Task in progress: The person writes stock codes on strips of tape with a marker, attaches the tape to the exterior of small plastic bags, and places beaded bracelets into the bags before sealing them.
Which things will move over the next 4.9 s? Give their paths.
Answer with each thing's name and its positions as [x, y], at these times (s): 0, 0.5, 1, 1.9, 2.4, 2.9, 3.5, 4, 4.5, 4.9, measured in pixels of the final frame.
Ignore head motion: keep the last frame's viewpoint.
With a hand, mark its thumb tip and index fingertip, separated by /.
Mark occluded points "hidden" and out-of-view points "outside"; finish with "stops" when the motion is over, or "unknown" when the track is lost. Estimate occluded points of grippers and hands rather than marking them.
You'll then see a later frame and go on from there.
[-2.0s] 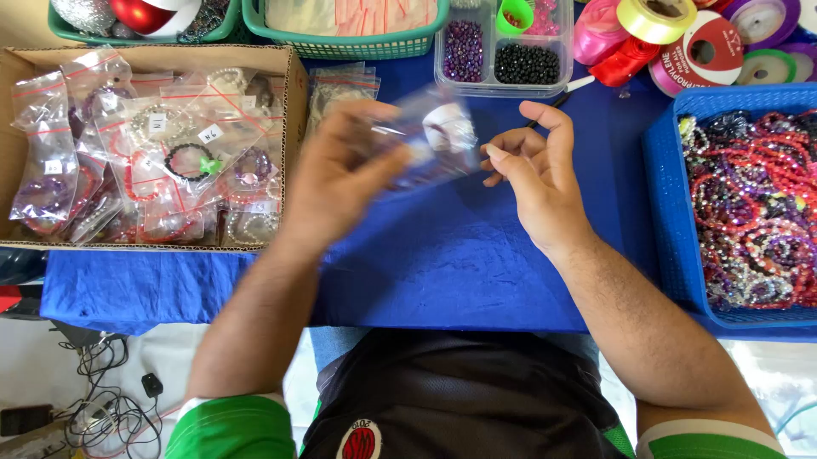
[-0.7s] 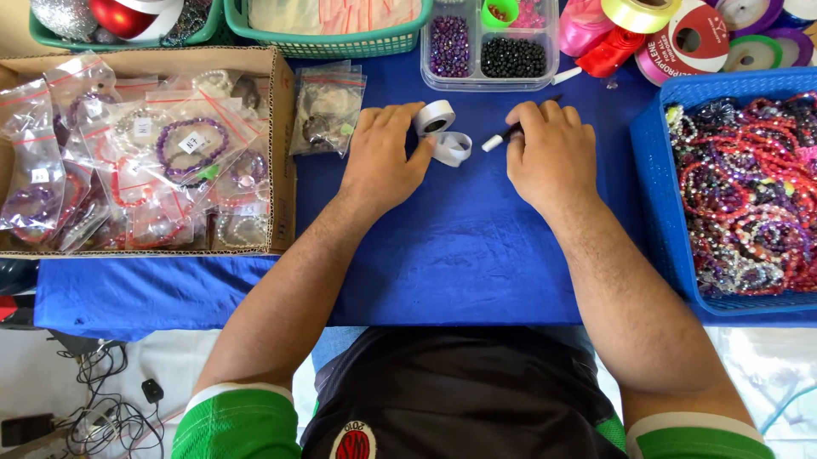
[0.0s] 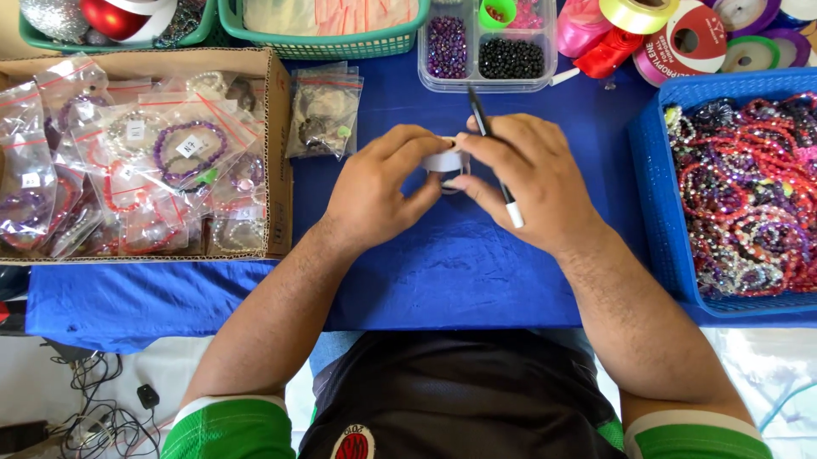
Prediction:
black marker with white end: [494, 156] [505, 151] [513, 150] [541, 212] [537, 211] [538, 211] [542, 211] stops
right hand: [459, 184]/[464, 138] [469, 168]/[478, 138] [474, 168]/[485, 134] [489, 190]/[495, 178] [484, 186]/[493, 175] [484, 185]/[492, 178] [489, 183]/[496, 175] [500, 184]/[503, 175] [494, 185]/[498, 178] [491, 184]/[497, 177]

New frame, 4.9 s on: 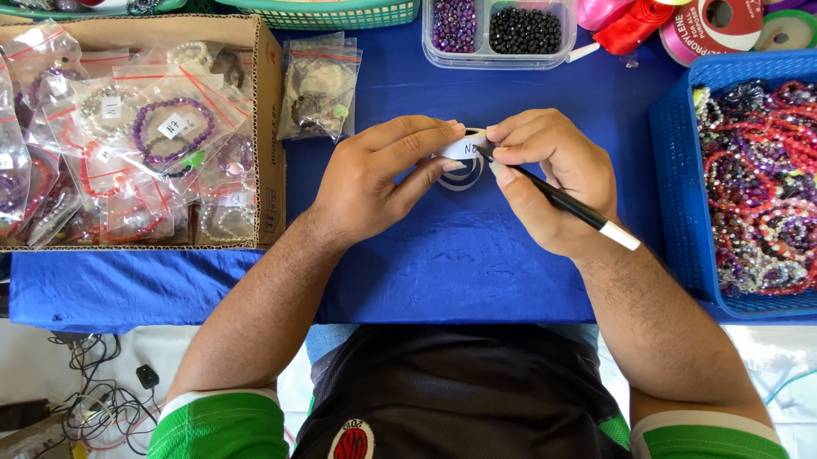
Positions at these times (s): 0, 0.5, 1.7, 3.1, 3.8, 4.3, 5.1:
roll of white label tape: [462, 145] [460, 135] [459, 136] [453, 132] [455, 130] [457, 128] [425, 97]
black marker with white end: [558, 198] [601, 170] [535, 83] stops
left hand: [446, 167]/[458, 130] [445, 159]/[453, 118] [448, 156]/[454, 121] [454, 156]/[448, 118] [452, 153]/[449, 122] [451, 155]/[452, 122] [427, 116]/[408, 90]
right hand: [498, 168]/[505, 161] [565, 106]/[566, 86] [463, 149]/[480, 112] [465, 136]/[477, 104] [471, 140]/[483, 109] [468, 136]/[487, 123] [461, 166]/[482, 143]

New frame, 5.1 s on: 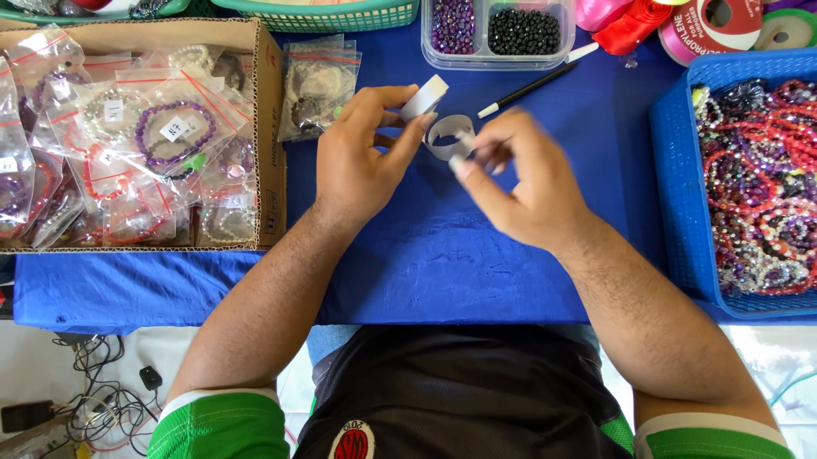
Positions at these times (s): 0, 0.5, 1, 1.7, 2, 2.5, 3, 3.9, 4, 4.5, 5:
roll of white label tape: [423, 101] [442, 120] stops
white label marked N8: hidden hidden [496, 89] [484, 133] [479, 138] [468, 146] [466, 147] [461, 139] [463, 145] [485, 133] [492, 93]
clear bag with black bead bracelet: [318, 97] [318, 97] [318, 97] [326, 85] [336, 85] [444, 130] [451, 148] [461, 136] [467, 143] [495, 132] [486, 108]
left hand: [426, 120]/[408, 94] [434, 140]/[424, 112] [434, 138]/[429, 96] [361, 125]/[331, 92] [346, 111]/[337, 96] [421, 127]/[440, 115] [446, 166]/[462, 132] [448, 150]/[455, 119] [454, 157]/[465, 120] [452, 157]/[454, 108] [434, 144]/[422, 73]
right hand: [460, 168]/[481, 146] [471, 163]/[481, 115] [487, 148]/[503, 101] [499, 144]/[503, 132] [494, 150]/[498, 138] [482, 154]/[494, 143] [473, 154]/[489, 147] [492, 136]/[492, 110] [478, 148]/[465, 142] [507, 131]/[503, 118] [486, 140]/[480, 147]

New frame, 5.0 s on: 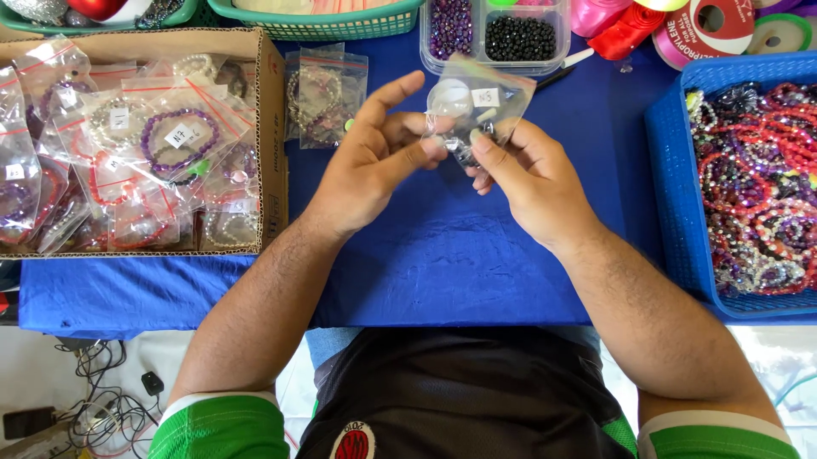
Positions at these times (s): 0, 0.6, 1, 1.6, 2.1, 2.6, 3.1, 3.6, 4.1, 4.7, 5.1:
roll of white label tape: [444, 115] [444, 115] [444, 115] [444, 115] [444, 115] [438, 141] [435, 147] [440, 159] [448, 153] stops
black marker with white end: [546, 80] [546, 80] [546, 80] [546, 80] [519, 102] [522, 115] [543, 100] [498, 169] [504, 159] [569, 177] [560, 189]
white label marked N8: [485, 97] [473, 109] [462, 107] [308, 114] [187, 119] stops
clear bag with black bead bracelet: [480, 112] [467, 112] [458, 119] [179, 134] stops
left hand: [430, 148]/[417, 79] [438, 164]/[420, 82] [432, 157]/[418, 82] [168, 164]/[118, 112] [390, 157]/[367, 98] [437, 156]/[428, 130] [438, 164]/[432, 137] [442, 175]/[447, 139] stops
right hand: [481, 143]/[475, 151] [480, 154]/[478, 154] [481, 160]/[473, 150] [472, 165]/[468, 152] [525, 123]/[516, 99] [525, 131]/[520, 103] [519, 116]/[539, 85] [473, 171]/[465, 141] [493, 160]/[479, 131] [570, 159]/[554, 91] [501, 168]/[514, 153]

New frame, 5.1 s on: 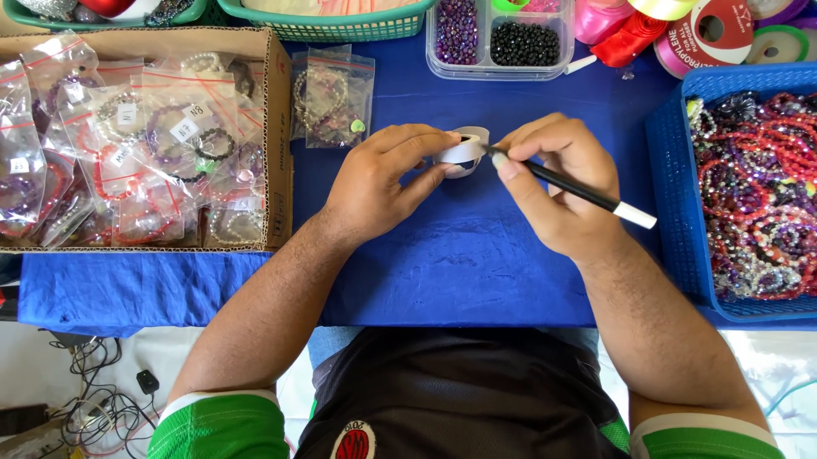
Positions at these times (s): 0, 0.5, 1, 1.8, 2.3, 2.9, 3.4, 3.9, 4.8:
roll of white label tape: [461, 150] [456, 159] [452, 164] [455, 160] [456, 158] [457, 158] [461, 152] [448, 139] [462, 154]
black marker with white end: [568, 185] [548, 196] [536, 202] [540, 201] [553, 194] [550, 197] [589, 182] [546, 122] [538, 100]
white label marked N9: hidden hidden hidden hidden hidden [464, 160] [461, 157] [449, 142] [467, 158]
right hand: [505, 168]/[518, 154] [490, 179]/[494, 168] [480, 181]/[486, 171] [484, 178]/[488, 168] [495, 174]/[496, 166] [493, 175]/[496, 166] [524, 151]/[524, 136] [572, 136]/[590, 83] [462, 170]/[478, 130]

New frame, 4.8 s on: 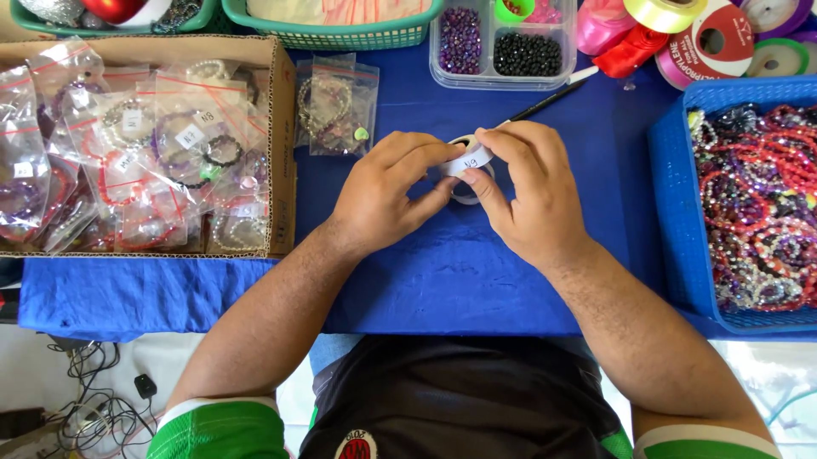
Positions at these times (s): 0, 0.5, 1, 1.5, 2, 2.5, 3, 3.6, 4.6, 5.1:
roll of white label tape: [466, 158] [456, 157] [454, 155] [454, 155] [455, 152] [431, 119] [443, 140] [444, 126] [417, 139] [417, 139]
white label marked N9: [471, 162] [474, 157] [468, 153] [466, 156] [469, 166] [434, 176] [492, 115] [553, 84] [511, 109] [481, 159]
clear bag with bracelet and green heart charm: [342, 110] [342, 110] [342, 110] [342, 110] [342, 110] [342, 110] [342, 110] [342, 110] [360, 98] [408, 93]
left hand: [448, 187]/[455, 150] [456, 184]/[461, 145] [455, 181]/[455, 144] [451, 182]/[457, 142] [450, 177]/[451, 144] [430, 144]/[423, 110] [436, 159]/[436, 126] [444, 143]/[436, 98] [379, 135]/[346, 93] [397, 130]/[379, 97]
right hand: [466, 174]/[482, 134] [471, 169]/[480, 134] [469, 161]/[481, 144] [467, 163]/[480, 150] [467, 167]/[480, 159] [442, 217]/[445, 175] [485, 165]/[501, 118] [524, 124]/[559, 87] [489, 152]/[527, 116] [492, 165]/[502, 160]

